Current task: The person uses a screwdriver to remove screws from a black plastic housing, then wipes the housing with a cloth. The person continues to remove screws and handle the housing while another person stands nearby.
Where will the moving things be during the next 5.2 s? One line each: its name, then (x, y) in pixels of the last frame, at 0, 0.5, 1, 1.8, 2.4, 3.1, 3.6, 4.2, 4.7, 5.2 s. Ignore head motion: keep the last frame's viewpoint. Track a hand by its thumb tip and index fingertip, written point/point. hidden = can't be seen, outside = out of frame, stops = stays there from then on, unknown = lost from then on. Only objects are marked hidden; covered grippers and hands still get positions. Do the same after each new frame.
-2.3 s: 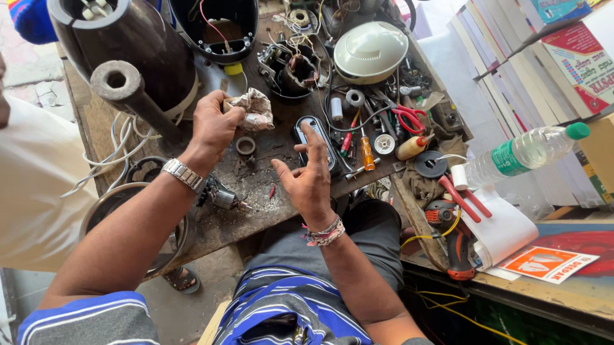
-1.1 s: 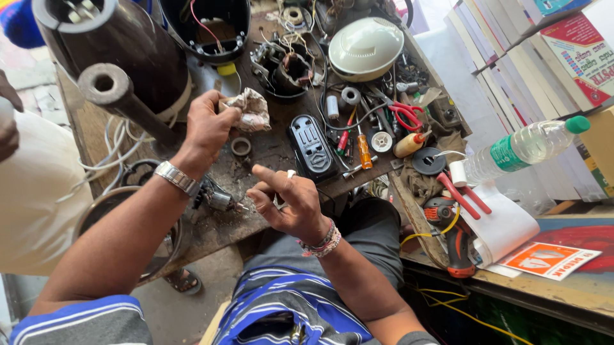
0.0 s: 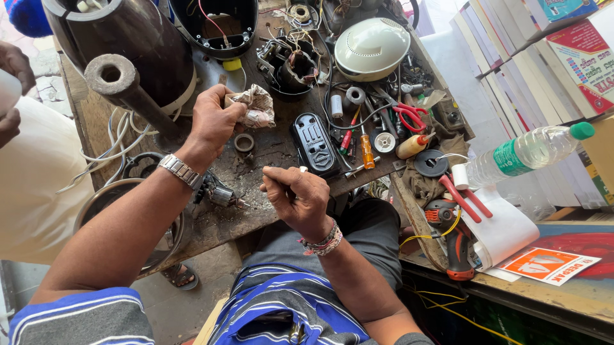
crumpled stained white rag: (254, 106) (255, 107) (254, 110) (268, 136) (270, 131) (271, 134) (271, 133) (270, 131) (258, 115) (252, 109)
left hand: (244, 104)/(242, 101) (245, 105)/(243, 103) (245, 110)/(243, 106) (261, 134)/(259, 132) (265, 132)/(263, 126) (261, 133)/(258, 127) (262, 134)/(261, 127) (264, 128)/(260, 127) (250, 111)/(245, 110) (243, 108)/(238, 105)
right hand: (266, 178)/(266, 169) (268, 178)/(268, 172) (262, 171)/(270, 142) (265, 158)/(267, 138) (268, 154)/(271, 133) (266, 153)/(269, 125) (268, 153)/(269, 129) (266, 157)/(271, 127) (288, 145)/(306, 115) (320, 140)/(342, 114)

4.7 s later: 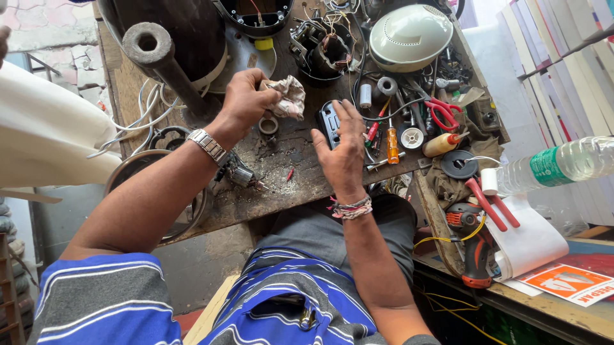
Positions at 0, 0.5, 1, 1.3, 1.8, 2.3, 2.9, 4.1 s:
crumpled stained white rag: (287, 98) (281, 91) (282, 91) (278, 89) (282, 93) (297, 116) (297, 111) (313, 109)
left hand: (279, 92)/(274, 92) (272, 90)/(268, 86) (271, 92)/(268, 86) (268, 88)/(265, 82) (273, 94)/(270, 88) (289, 111)/(285, 108) (291, 107)/(287, 104) (273, 85)/(263, 36)
right hand: (314, 131)/(336, 101) (347, 129)/(373, 104) (330, 132)/(346, 109) (298, 145)/(309, 116) (296, 147)/(308, 117) (294, 142)/(302, 115) (301, 136)/(309, 121) (320, 131)/(328, 120)

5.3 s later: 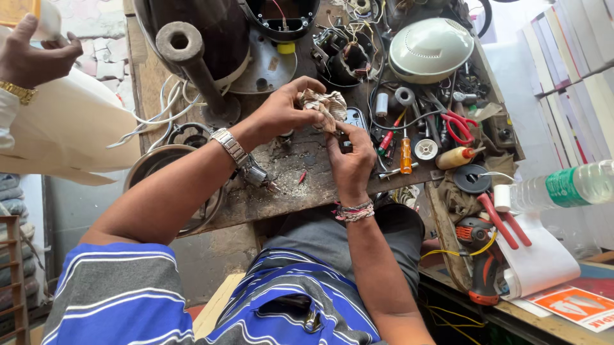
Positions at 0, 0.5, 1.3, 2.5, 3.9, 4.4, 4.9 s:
crumpled stained white rag: (326, 107) (318, 106) (315, 102) (312, 103) (310, 98) (305, 87) (307, 92)
left hand: (323, 118)/(325, 91) (313, 106)/(312, 97) (309, 99)/(309, 94) (307, 100)/(305, 94) (303, 97)/(300, 92) (299, 87)/(294, 80) (300, 90)/(297, 85)
right hand: (326, 132)/(336, 121) (295, 167)/(330, 134) (275, 184)/(281, 183) (304, 166)/(349, 124) (325, 141)/(355, 107) (373, 131)/(439, 118) (361, 135)/(402, 112)

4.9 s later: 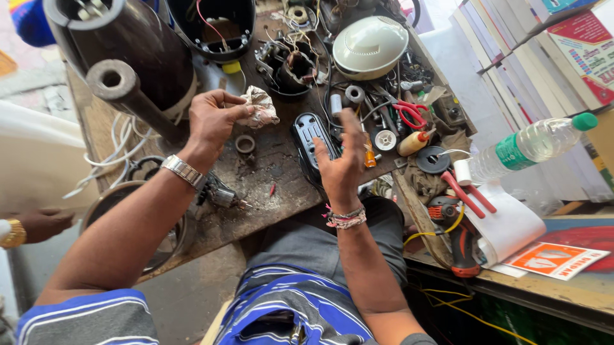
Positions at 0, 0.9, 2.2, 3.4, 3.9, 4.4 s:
right hand: (317, 139)/(349, 111) (286, 118)/(291, 115) (306, 104)/(311, 72) (291, 100)/(278, 86) unknown

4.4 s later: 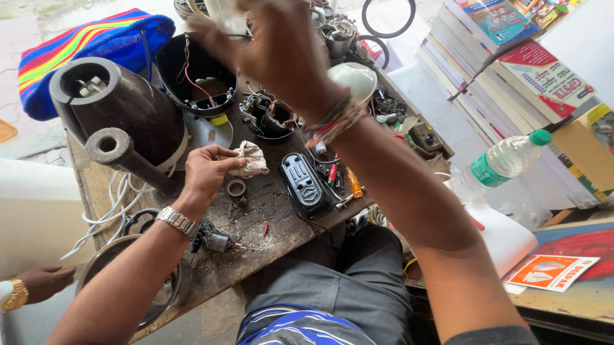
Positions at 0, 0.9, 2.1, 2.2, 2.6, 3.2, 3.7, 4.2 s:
right hand: (186, 33)/outside (291, 178)/(307, 150) (124, 273)/(78, 259) (111, 279)/(73, 270) (188, 166)/(168, 154) (251, 136)/(225, 102) (270, 169)/(264, 141) (266, 172)/(257, 143)

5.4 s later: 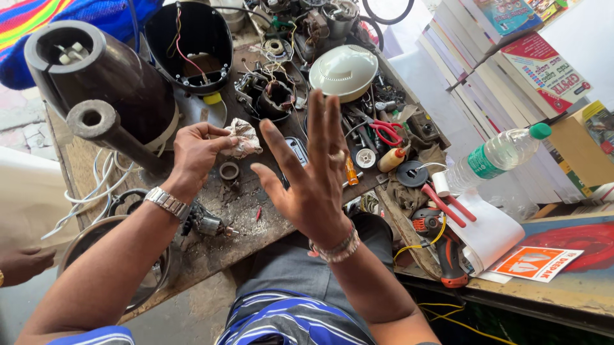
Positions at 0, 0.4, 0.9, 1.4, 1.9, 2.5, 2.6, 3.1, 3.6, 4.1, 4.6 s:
right hand: (253, 167)/(263, 122) (243, 188)/(247, 145) (280, 195)/(311, 163) (277, 182)/(287, 158) (275, 182)/(288, 156) (282, 185)/(296, 159) (284, 177)/(296, 151) (334, 158)/(381, 136) (332, 163)/(380, 143) (340, 168)/(390, 148) (331, 164)/(379, 146)

